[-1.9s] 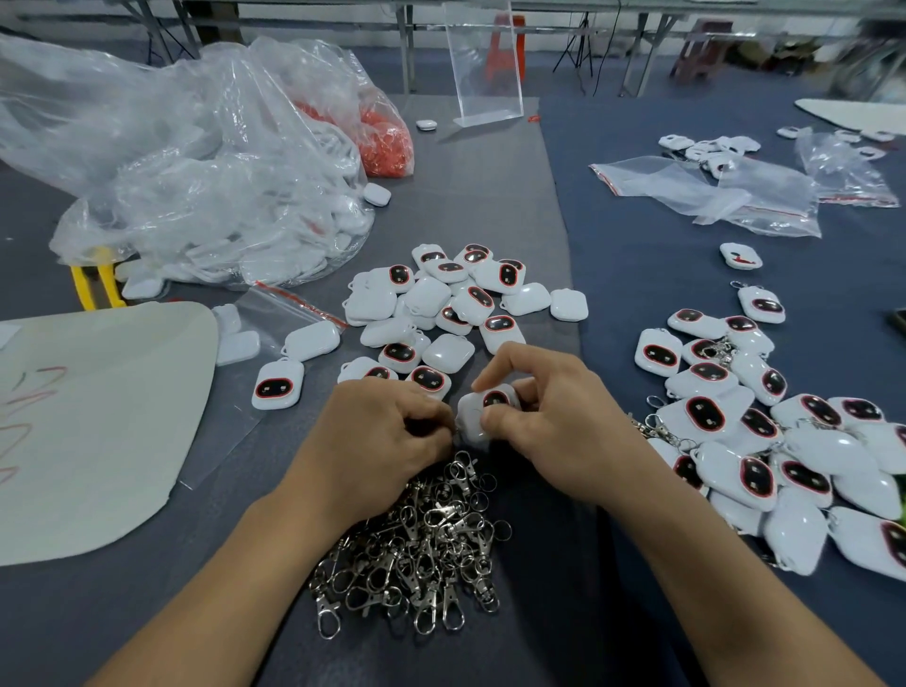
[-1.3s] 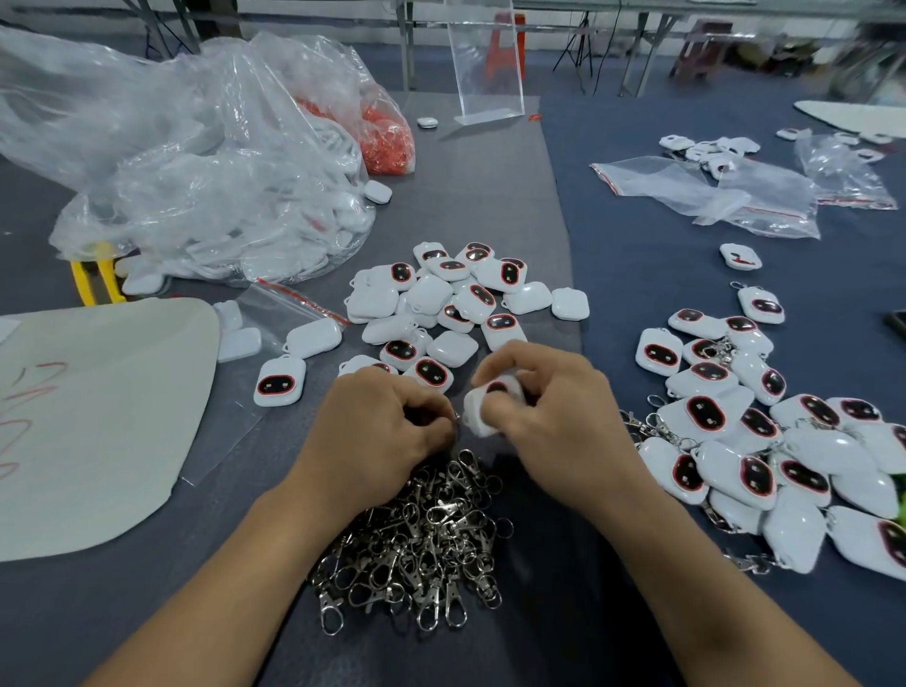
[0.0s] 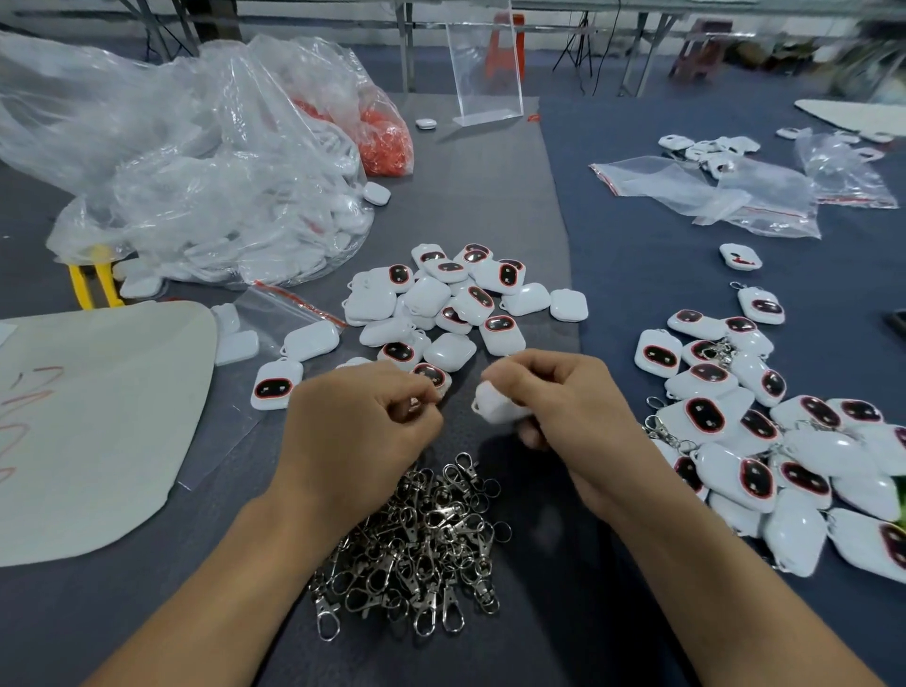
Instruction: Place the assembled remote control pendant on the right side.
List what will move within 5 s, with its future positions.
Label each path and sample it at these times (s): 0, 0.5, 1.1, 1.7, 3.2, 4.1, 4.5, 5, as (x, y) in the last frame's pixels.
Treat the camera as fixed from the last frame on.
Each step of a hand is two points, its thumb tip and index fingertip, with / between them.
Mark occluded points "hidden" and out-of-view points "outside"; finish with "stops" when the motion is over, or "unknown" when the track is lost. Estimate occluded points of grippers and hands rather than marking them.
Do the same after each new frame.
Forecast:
white remote pendant with black and red face: (500, 402) (483, 405) (480, 410) (496, 394) (490, 387) (490, 380) stops
metal swivel clasp with ring: (412, 408) (452, 431) (451, 431) (460, 400) (454, 415) (454, 399) (457, 382) (463, 401)
left hand: (430, 409)/(438, 412) (454, 437)/(462, 430) (449, 432)/(468, 409) (454, 404)/(465, 386) (462, 405)/(457, 410) (455, 400)/(458, 401) (460, 391)/(464, 374) (466, 403)/(465, 422)
right hand: (484, 376)/(478, 379) (490, 401)/(486, 388) (480, 406)/(475, 396) (496, 394)/(492, 373) (494, 395)/(486, 372) (491, 386)/(490, 361) (496, 378)/(488, 345) (493, 378)/(485, 352)

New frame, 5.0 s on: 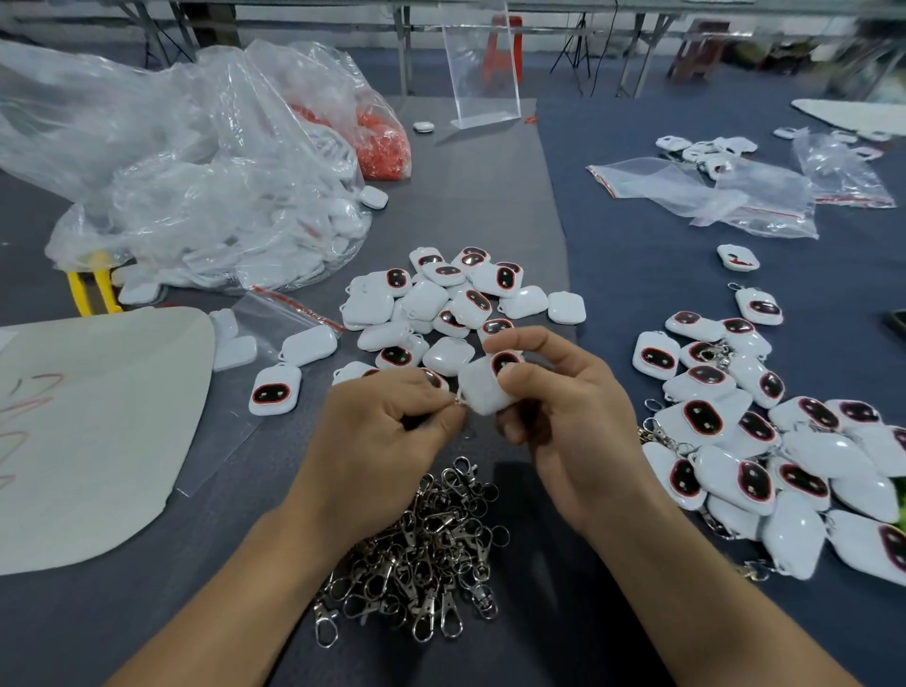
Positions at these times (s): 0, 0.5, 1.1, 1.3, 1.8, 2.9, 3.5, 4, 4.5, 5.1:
white remote pendant with black and red face: (490, 381) (487, 381) (487, 380) (483, 384) (485, 382) (635, 386) stops
white remote pendant with black and red face: (495, 330) (495, 330) (495, 330) (495, 330) (495, 330) hidden (525, 373) (501, 385) (524, 378) (513, 399)
metal swivel clasp with ring: (460, 405) (456, 415) (460, 391) (451, 401) (461, 414) (635, 426) stops
metal swivel clasp with ring: hidden hidden hidden hidden hidden (452, 452) (459, 415) (444, 392) (452, 408) (457, 419)
left hand: (463, 407)/(462, 427) (463, 405)/(478, 406) (479, 396)/(473, 380) (456, 406)/(458, 412) (466, 400)/(480, 398) (469, 477)/(498, 443) (452, 415)/(465, 375) (431, 382)/(441, 370) (446, 389)/(446, 368) (454, 397)/(458, 380)
right hand: (490, 382)/(482, 357) (488, 383)/(471, 356) (488, 379)/(474, 355) (490, 379)/(475, 360) (492, 377)/(474, 359) (493, 379)/(473, 320) (507, 384)/(512, 358) (443, 396)/(446, 389) (461, 384)/(462, 378) (460, 398)/(455, 396)

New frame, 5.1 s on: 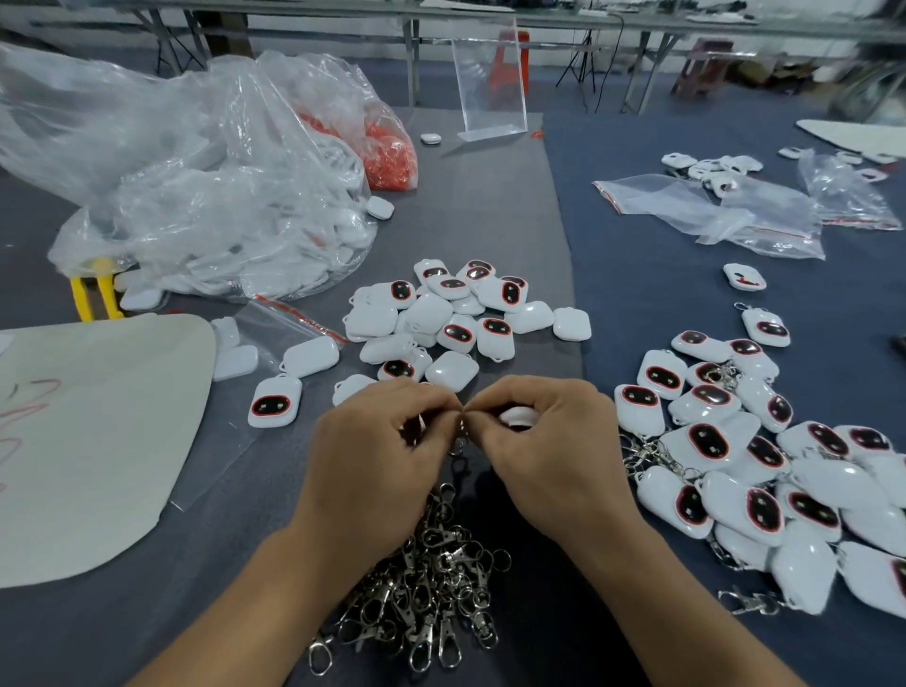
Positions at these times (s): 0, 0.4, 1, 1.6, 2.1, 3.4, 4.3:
white remote pendant with black and red face: (518, 418) (533, 409) (518, 422) (531, 423) (542, 415) (567, 383) (494, 418)
metal swivel clasp with ring: (460, 436) (465, 421) (461, 429) (467, 435) (472, 434) (467, 465) (450, 451)
left hand: (458, 414)/(462, 397) (462, 420)/(468, 407) (456, 420)/(470, 406) (475, 427)/(474, 428) (469, 454)/(476, 434) (483, 475)/(481, 470) (469, 460)/(484, 449)
right hand: (463, 415)/(459, 412) (467, 413)/(466, 406) (464, 417)/(457, 409) (475, 417)/(466, 417) (479, 432)/(469, 427) (543, 397)/(521, 386) (500, 407)/(486, 389)

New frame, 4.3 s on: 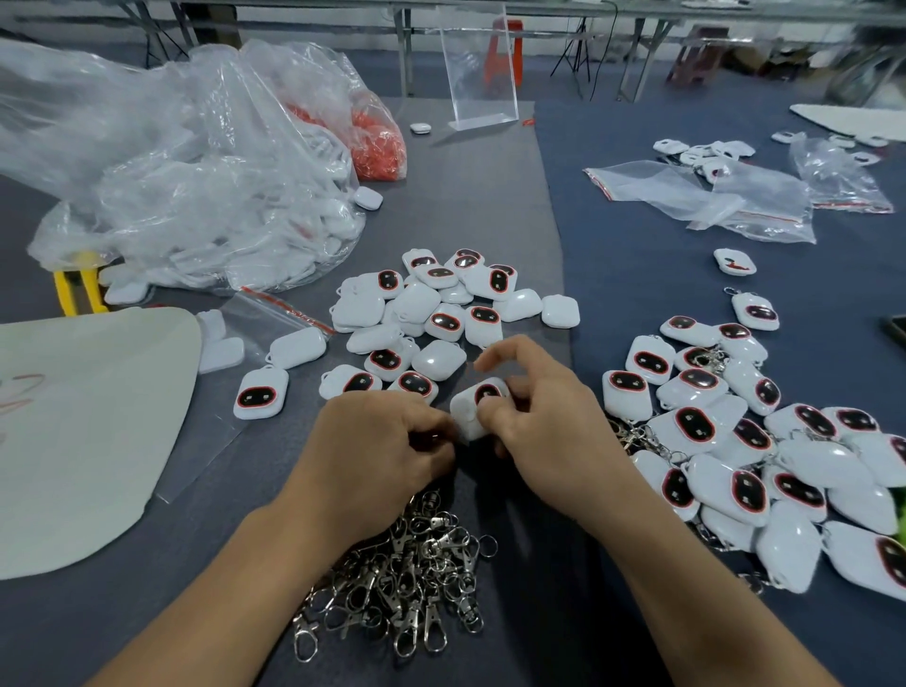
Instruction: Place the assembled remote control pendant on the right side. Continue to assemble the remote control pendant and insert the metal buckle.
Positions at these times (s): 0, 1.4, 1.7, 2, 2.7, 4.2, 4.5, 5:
white remote pendant with black and red face: (480, 407) (485, 417) (499, 394) (496, 398) (488, 393) (483, 380) (474, 385) (466, 387)
metal swivel clasp with ring: (436, 441) (437, 428) (458, 423) (460, 423) (455, 425) (468, 418) (464, 430) (528, 442)
left hand: (455, 449)/(471, 438) (439, 419)/(444, 428) (444, 405)/(452, 379) (474, 407)/(473, 414) (481, 411)/(474, 422) (477, 401)/(472, 440) (469, 394)/(473, 428) (451, 419)/(425, 446)
right hand: (487, 396)/(472, 378) (484, 414)/(480, 402) (500, 394)/(492, 377) (495, 399)/(485, 381) (487, 394)/(474, 376) (488, 368)/(491, 363) (478, 369)/(477, 370) (471, 366)/(481, 365)

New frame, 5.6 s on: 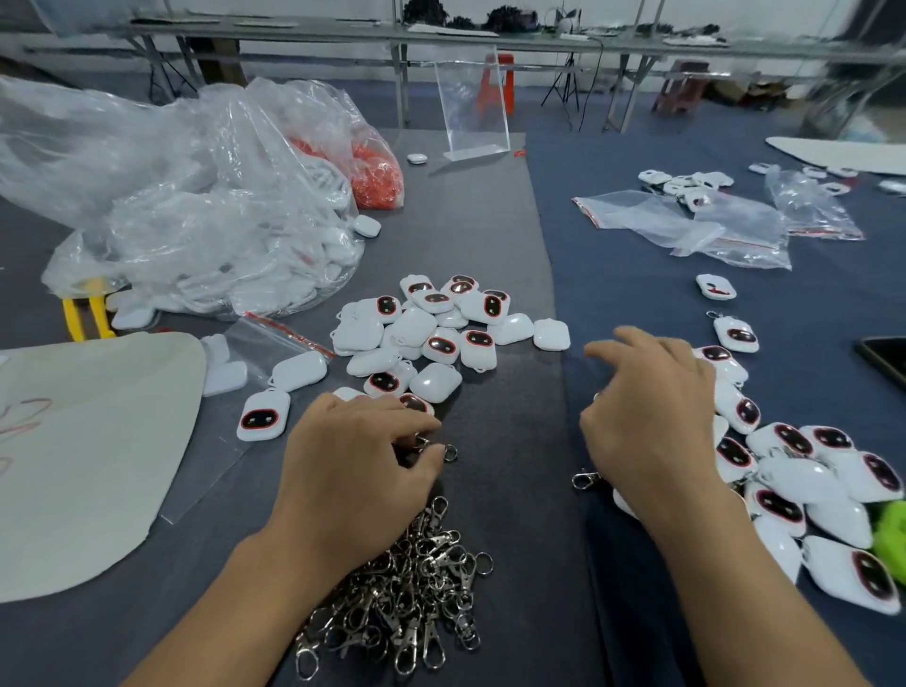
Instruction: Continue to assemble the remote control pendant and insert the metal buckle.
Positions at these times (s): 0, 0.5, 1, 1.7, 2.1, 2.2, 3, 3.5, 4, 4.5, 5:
white remote pendant with black and red face: (558, 431) (631, 449) stops
white remote pendant with black and red face: (436, 381) (442, 401) (514, 394) (475, 423) (495, 416) (491, 417) (490, 430) (494, 426) (502, 420) (494, 434) (500, 409)
metal swivel clasp with ring: hidden (421, 464) (378, 429) (437, 438) (450, 441) (447, 441) (446, 436) (448, 430) (452, 442) (450, 454) (433, 447)
left hand: (443, 448)/(442, 426) (451, 469)/(444, 463) (418, 399)/(405, 418) (434, 416)/(439, 413) (442, 449)/(444, 436) (438, 450)/(443, 434) (444, 447)/(445, 406) (441, 435)/(448, 421) (449, 435)/(452, 427) (443, 460)/(454, 454) (429, 458)/(427, 456)
right hand: (606, 405)/(583, 364) (454, 425)/(425, 383) (504, 390)/(496, 385) (430, 440)/(437, 413) (446, 437)/(450, 427) (448, 436)/(442, 420) (449, 434)/(440, 424) (446, 429)/(446, 427) (456, 430)/(450, 423) (450, 457)/(443, 449) (479, 415)/(484, 389)

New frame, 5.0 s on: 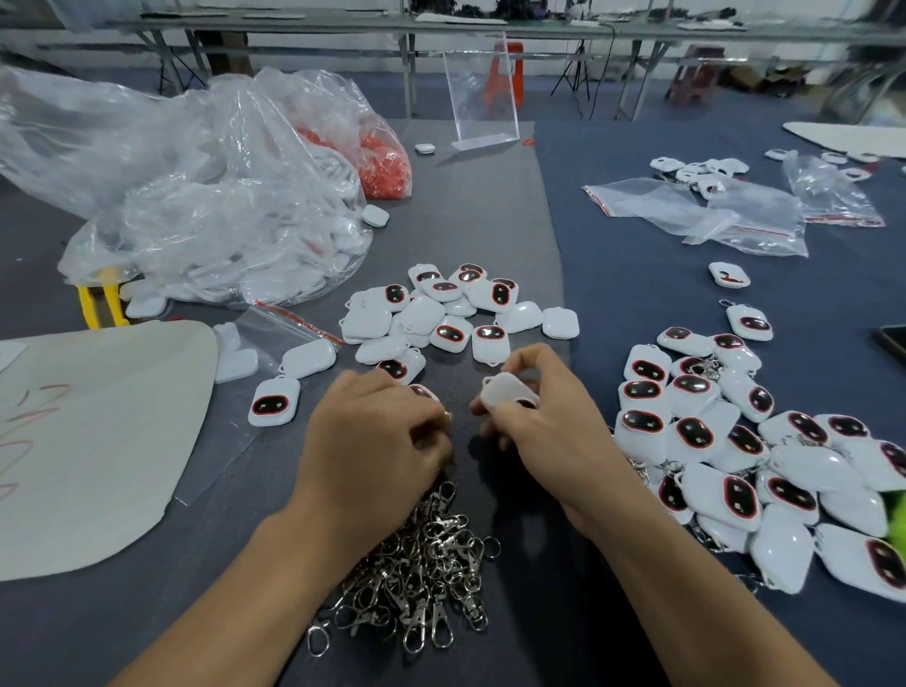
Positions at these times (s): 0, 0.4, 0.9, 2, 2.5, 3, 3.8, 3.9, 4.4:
white remote pendant with black and red face: (508, 394) (496, 393) (499, 398) (486, 418) (486, 425) (500, 414) (493, 403) (490, 409) (496, 396)
metal swivel clasp with ring: (442, 432) (465, 426) (443, 427) (446, 438) (442, 440) (467, 427) (460, 416) (458, 427) (462, 415)
left hand: (437, 444)/(436, 441) (456, 440)/(448, 443) (449, 441)/(437, 441) (458, 447)/(465, 444) (457, 447)/(457, 449) (468, 424)/(474, 400) (466, 420)/(458, 429) (463, 422)/(448, 435) (472, 418)/(486, 418)
right hand: (488, 401)/(492, 375) (487, 405)/(486, 373) (485, 405)/(487, 381) (474, 415)/(461, 408) (470, 423)/(463, 415) (500, 424)/(478, 409) (485, 411)/(468, 392) (481, 413)/(464, 397) (493, 405)/(469, 385)

